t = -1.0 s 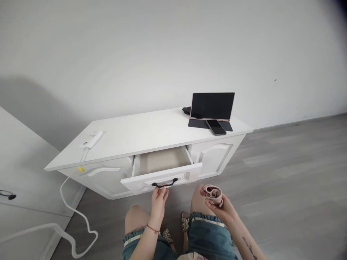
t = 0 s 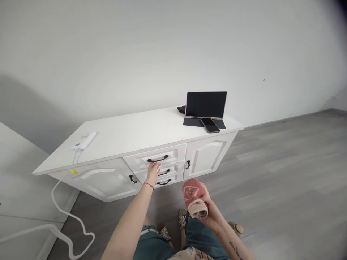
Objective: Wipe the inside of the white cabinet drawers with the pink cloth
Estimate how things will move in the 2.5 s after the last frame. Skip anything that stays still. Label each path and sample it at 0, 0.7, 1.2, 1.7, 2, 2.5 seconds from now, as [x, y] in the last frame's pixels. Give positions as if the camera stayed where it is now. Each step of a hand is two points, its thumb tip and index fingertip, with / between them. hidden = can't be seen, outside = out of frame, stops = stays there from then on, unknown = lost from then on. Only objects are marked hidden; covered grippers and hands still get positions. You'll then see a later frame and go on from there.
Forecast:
pink patterned cloth: [192, 202] [177, 218] [176, 240] [179, 256] [185, 259] [194, 213]
left hand: [161, 159]/[157, 164] [171, 217]/[168, 210] [175, 239]/[169, 228] [172, 242]/[162, 227] [178, 245]/[174, 233] [173, 204]/[168, 202]

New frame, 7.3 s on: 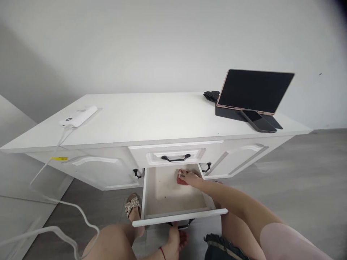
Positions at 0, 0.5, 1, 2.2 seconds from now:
pink patterned cloth: [182, 178] [195, 190] [216, 210] [171, 224]
left hand: [178, 222]/[183, 230] [178, 222]/[181, 231] [177, 222]/[177, 224] [180, 244]/[178, 231]

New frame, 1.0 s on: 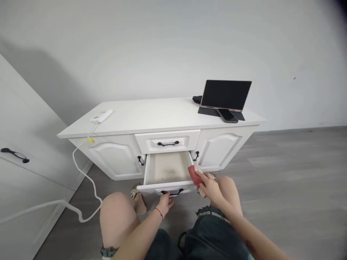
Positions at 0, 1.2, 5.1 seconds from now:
pink patterned cloth: [196, 178] [164, 191] hidden
white drawer with black handle: [170, 180] [171, 176] [169, 159]
left hand: [170, 192]/[169, 192] [171, 204]/[169, 196] [168, 161]/[165, 162]
right hand: [203, 186]/[197, 174] [167, 199]/[166, 195] unknown

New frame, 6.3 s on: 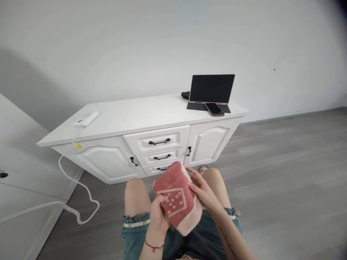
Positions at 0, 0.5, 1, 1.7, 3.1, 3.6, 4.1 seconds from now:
pink patterned cloth: [177, 197] [171, 198] [176, 196] [181, 187] [212, 176] [227, 166] [160, 149]
white drawer with black handle: [158, 140] [158, 140] [158, 140] [158, 140] [162, 154] [164, 165] [163, 165]
left hand: [169, 196]/[168, 190] [162, 185]/[164, 182] [165, 181]/[164, 178] [172, 174]/[171, 173] [162, 163]/[160, 166] [162, 178]/[161, 181] [161, 177]/[160, 180]
right hand: [189, 181]/[187, 169] [180, 186]/[174, 177] [180, 186]/[171, 189] [187, 184]/[179, 187] [218, 172]/[210, 171] [229, 161]/[215, 160] [156, 145]/[157, 152]

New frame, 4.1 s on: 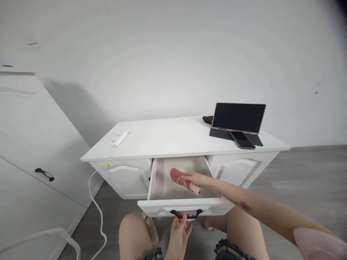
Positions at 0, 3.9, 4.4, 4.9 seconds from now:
pink patterned cloth: [183, 181] [194, 189] [177, 192] [160, 195]
right hand: [180, 176]/[180, 182] [203, 192]/[192, 188] unknown

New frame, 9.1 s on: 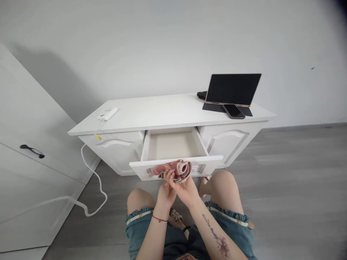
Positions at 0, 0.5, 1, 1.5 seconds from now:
pink patterned cloth: [175, 170] [212, 167] [219, 171] [209, 172]
white drawer with black handle: [176, 161] [175, 161] [174, 150] [171, 139]
left hand: [170, 175]/[168, 170] [175, 173]/[174, 173] [174, 157]/[173, 158] [172, 142]/[170, 143]
right hand: [178, 166]/[176, 166] [214, 166]/[209, 167] [220, 164]/[220, 171] [212, 172]/[212, 176]

